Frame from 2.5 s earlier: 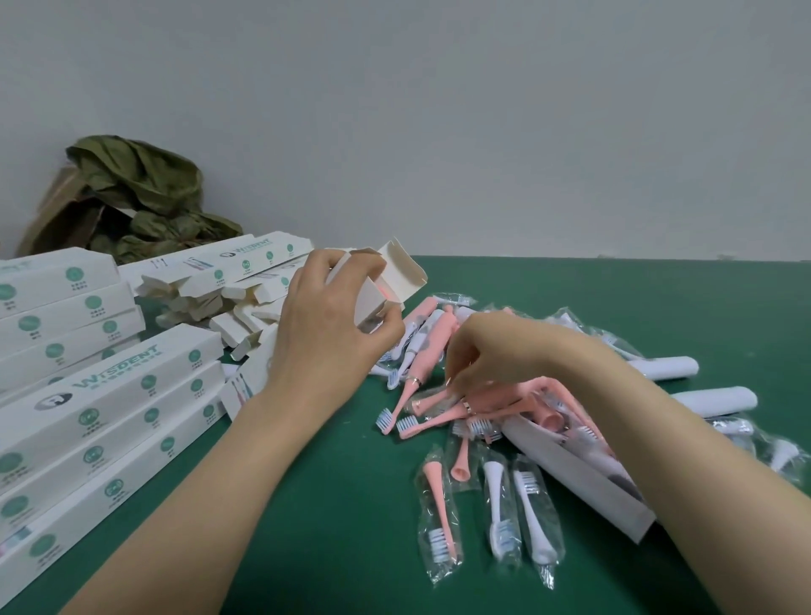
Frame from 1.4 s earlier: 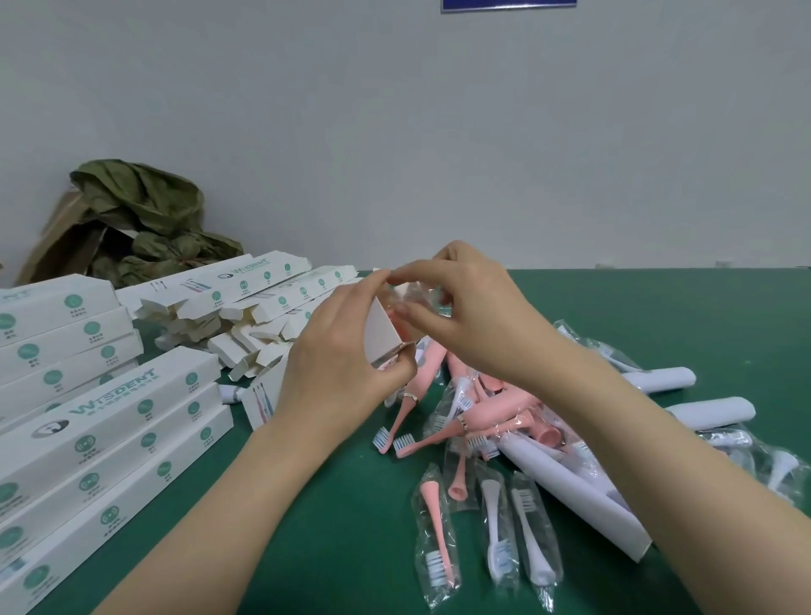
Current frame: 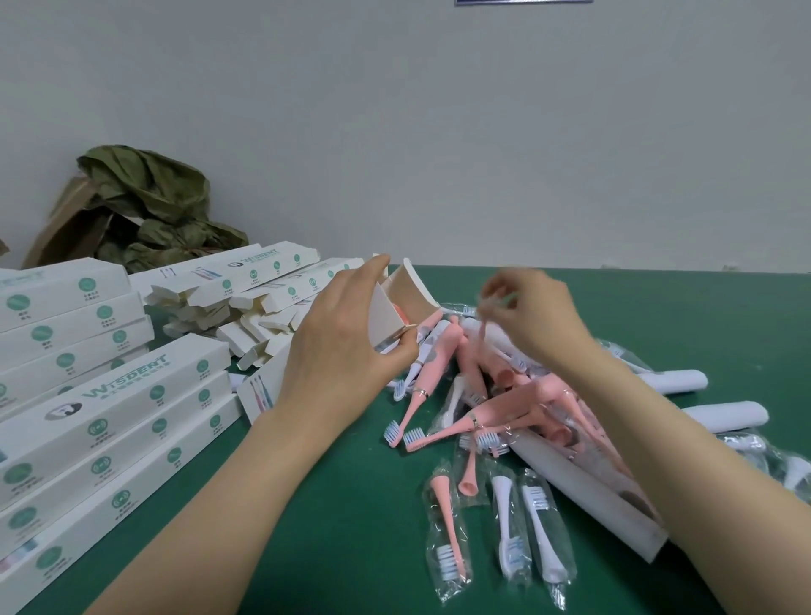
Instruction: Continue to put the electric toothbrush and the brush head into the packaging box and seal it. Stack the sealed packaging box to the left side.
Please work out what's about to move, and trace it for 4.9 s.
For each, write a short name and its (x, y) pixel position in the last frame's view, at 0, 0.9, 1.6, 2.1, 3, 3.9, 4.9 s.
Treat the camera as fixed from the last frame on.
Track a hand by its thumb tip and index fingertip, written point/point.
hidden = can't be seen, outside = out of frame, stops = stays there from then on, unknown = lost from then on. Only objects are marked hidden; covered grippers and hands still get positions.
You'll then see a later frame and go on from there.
white Wisdent toothbrush box: (332, 347) (346, 345) (359, 331) (347, 325) (339, 335) outside (41, 374)
pink brush head in clear wrapper: (483, 330) (417, 296) hidden hidden hidden hidden hidden
left hand: (406, 330)/(380, 259) (418, 336)/(393, 257) (431, 324)/(394, 245) (412, 301)/(402, 282) (430, 329)/(400, 277) (211, 349)/(151, 320) (312, 315)/(310, 307)
right hand: (484, 300)/(480, 296) (417, 278)/(418, 275) (435, 267)/(432, 295) (422, 258)/(388, 283) (424, 292)/(425, 249) (427, 318)/(416, 319) (437, 358)/(438, 379)

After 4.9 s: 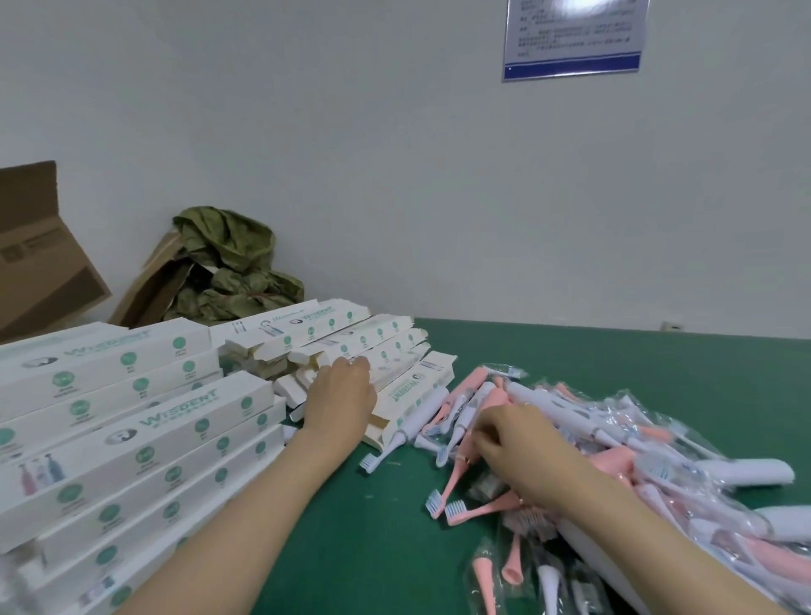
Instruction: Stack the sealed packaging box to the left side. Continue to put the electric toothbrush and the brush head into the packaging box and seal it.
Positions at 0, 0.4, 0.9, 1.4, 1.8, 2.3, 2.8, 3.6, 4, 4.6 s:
white Wisdent toothbrush box: (380, 377) (492, 371) (479, 366) (463, 346) (435, 373) (402, 394) (399, 397) (393, 346) (435, 376) (398, 391)
left hand: (363, 375)/(361, 366) (442, 424)/(444, 401) (467, 391)/(404, 334) (485, 366)/(483, 287) (486, 389)/(466, 327) (489, 410)/(464, 335) (469, 390)/(447, 354) (330, 292)/(309, 299) (420, 353)/(367, 304) (457, 381)/(458, 355)
right hand: (481, 427)/(482, 449) (491, 352)/(482, 355) (506, 356)/(494, 349) (516, 284)/(468, 295) (473, 339)/(445, 298) (470, 351)/(450, 312) (456, 365)/(452, 309) (474, 372)/(463, 399) (488, 352)/(489, 358) (481, 355)/(467, 352)

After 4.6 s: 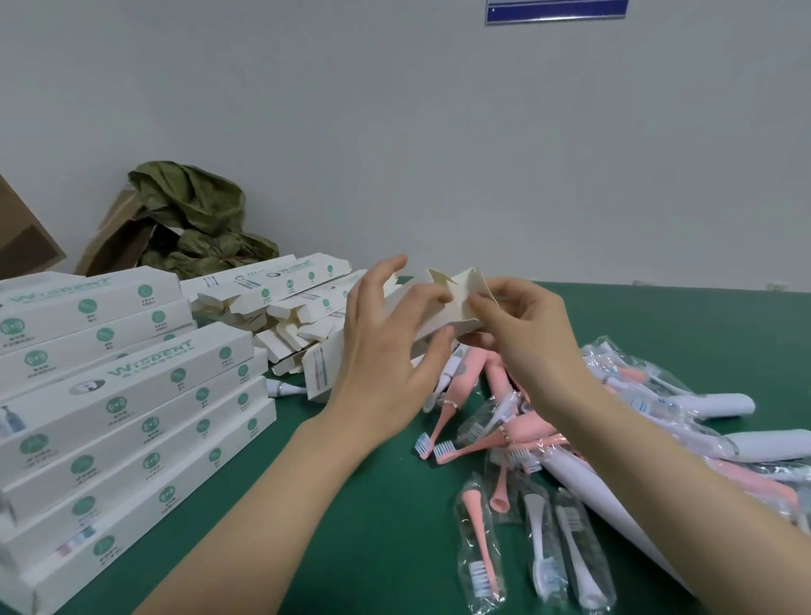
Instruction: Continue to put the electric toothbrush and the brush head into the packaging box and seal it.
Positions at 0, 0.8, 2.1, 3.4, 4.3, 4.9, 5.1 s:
white Wisdent toothbrush box: (387, 332) (344, 336) (336, 387) (339, 377) (379, 373) (375, 374) (371, 374)
pink electric toothbrush: (459, 388) (459, 388) (522, 263) hidden hidden hidden hidden
pink brush head in clear wrapper: (479, 543) (479, 543) (479, 543) (458, 531) (483, 296) (469, 313) (456, 320)
left hand: (446, 322)/(448, 297) (407, 294)/(396, 255) (447, 335)/(426, 296) (427, 327)/(406, 285) (482, 350)/(444, 296) (473, 352)/(438, 292) (463, 353)/(431, 286)
right hand: (470, 297)/(456, 293) (491, 282)/(479, 294) (531, 236)/(539, 235) (468, 502)/(446, 510) (453, 310)/(453, 317) (453, 305)/(472, 296) (449, 303)/(461, 267)

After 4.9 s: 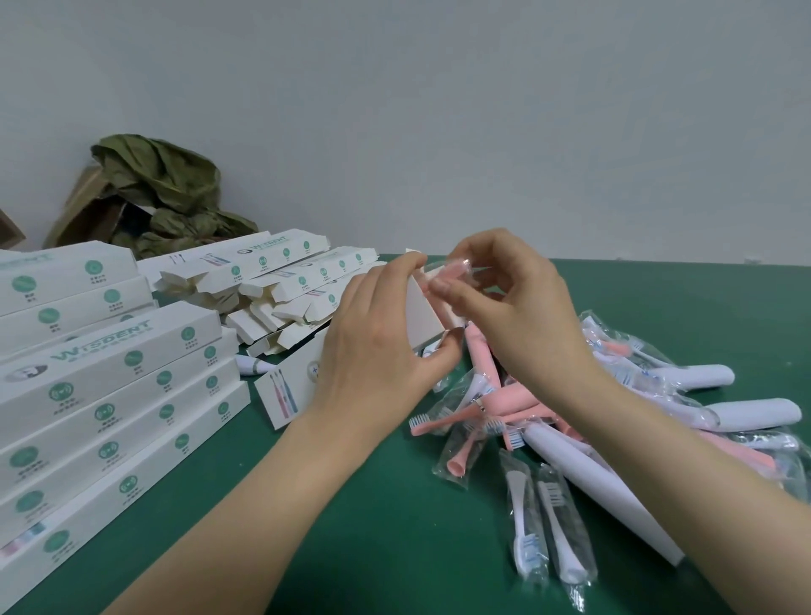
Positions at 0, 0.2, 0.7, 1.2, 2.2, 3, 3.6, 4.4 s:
white Wisdent toothbrush box: (347, 351) (343, 351) (338, 343) (338, 349) (346, 349) (352, 351) (354, 348) (369, 343)
pink brush head in clear wrapper: (466, 448) (466, 448) (466, 448) (439, 412) (447, 288) (453, 297) (443, 292) hidden
left hand: (451, 325)/(414, 262) (441, 326)/(406, 256) (437, 313)/(396, 252) (438, 316)/(394, 254) (434, 329)/(405, 260) (444, 339)/(413, 262) (456, 330)/(415, 259) (471, 316)/(440, 268)
right hand: (428, 275)/(448, 264) (424, 272)/(437, 234) (450, 322)/(446, 324) (428, 419)/(436, 416) (445, 287)/(434, 311) (456, 271)/(468, 254) (440, 277)/(448, 275) (471, 264)/(439, 281)

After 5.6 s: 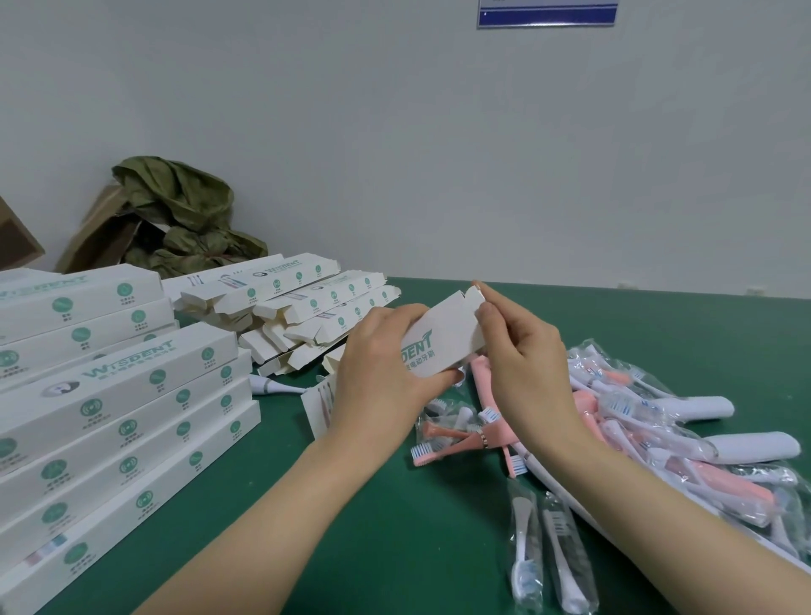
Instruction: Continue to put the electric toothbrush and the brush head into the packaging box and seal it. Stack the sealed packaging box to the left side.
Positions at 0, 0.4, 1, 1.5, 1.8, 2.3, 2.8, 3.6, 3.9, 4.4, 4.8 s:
white Wisdent toothbrush box: (395, 360) (382, 360) (373, 330) (70, 328) (67, 349) (115, 345) stops
white Wisdent toothbrush box: hidden hidden hidden (373, 346) (373, 346) (375, 336) (376, 281) (412, 281) (451, 293) (409, 282) (412, 298)
left hand: (458, 371)/(431, 308) (457, 358)/(434, 296) (468, 334)/(434, 259) (219, 341)/(169, 308) (250, 325)/(231, 285) (360, 359)/(353, 341) (376, 291)/(353, 233) (477, 308)/(468, 233) (454, 269)/(439, 219) (378, 228)/(370, 218) (363, 274)/(348, 252)
right hand: (484, 302)/(454, 287) (466, 318)/(459, 273) (512, 310)/(483, 310) (439, 390)/(426, 392) (435, 411)/(427, 425) (431, 410)/(423, 413) (451, 374)/(431, 370) (482, 296)/(463, 241) (467, 269)/(440, 234) (429, 352)/(440, 272) (435, 369)/(448, 291)

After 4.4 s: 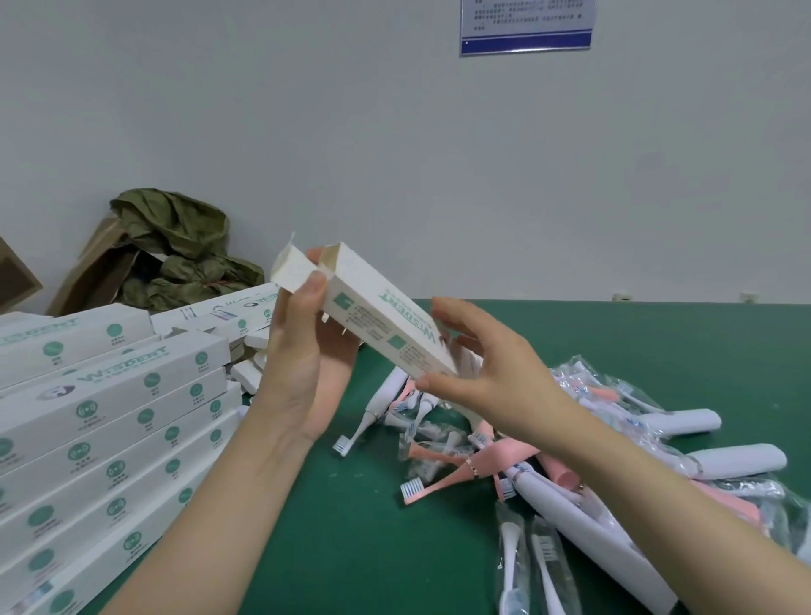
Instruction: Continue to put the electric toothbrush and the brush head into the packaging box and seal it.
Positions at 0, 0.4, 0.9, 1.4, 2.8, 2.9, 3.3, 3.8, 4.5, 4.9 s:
white Wisdent toothbrush box: (384, 317) (390, 331) (391, 324) (482, 325) (360, 372) (357, 372) (363, 372) (355, 375) (414, 328) (369, 376)
left hand: (349, 271)/(348, 255) (342, 309)/(327, 289) (403, 322)/(399, 306) (416, 404)/(438, 338) (441, 369)/(415, 301) (437, 359)/(419, 301) (440, 378)/(420, 334) (431, 378)/(413, 321) (345, 320)/(316, 295) (455, 380)/(454, 314)
right hand: (411, 381)/(420, 301) (419, 396)/(430, 318) (388, 412)/(431, 331) (472, 317)/(459, 333) (428, 333)/(407, 292) (426, 335)/(405, 292) (439, 341)/(419, 294) (413, 352)/(409, 293) (497, 336)/(491, 346) (444, 321)/(430, 322)

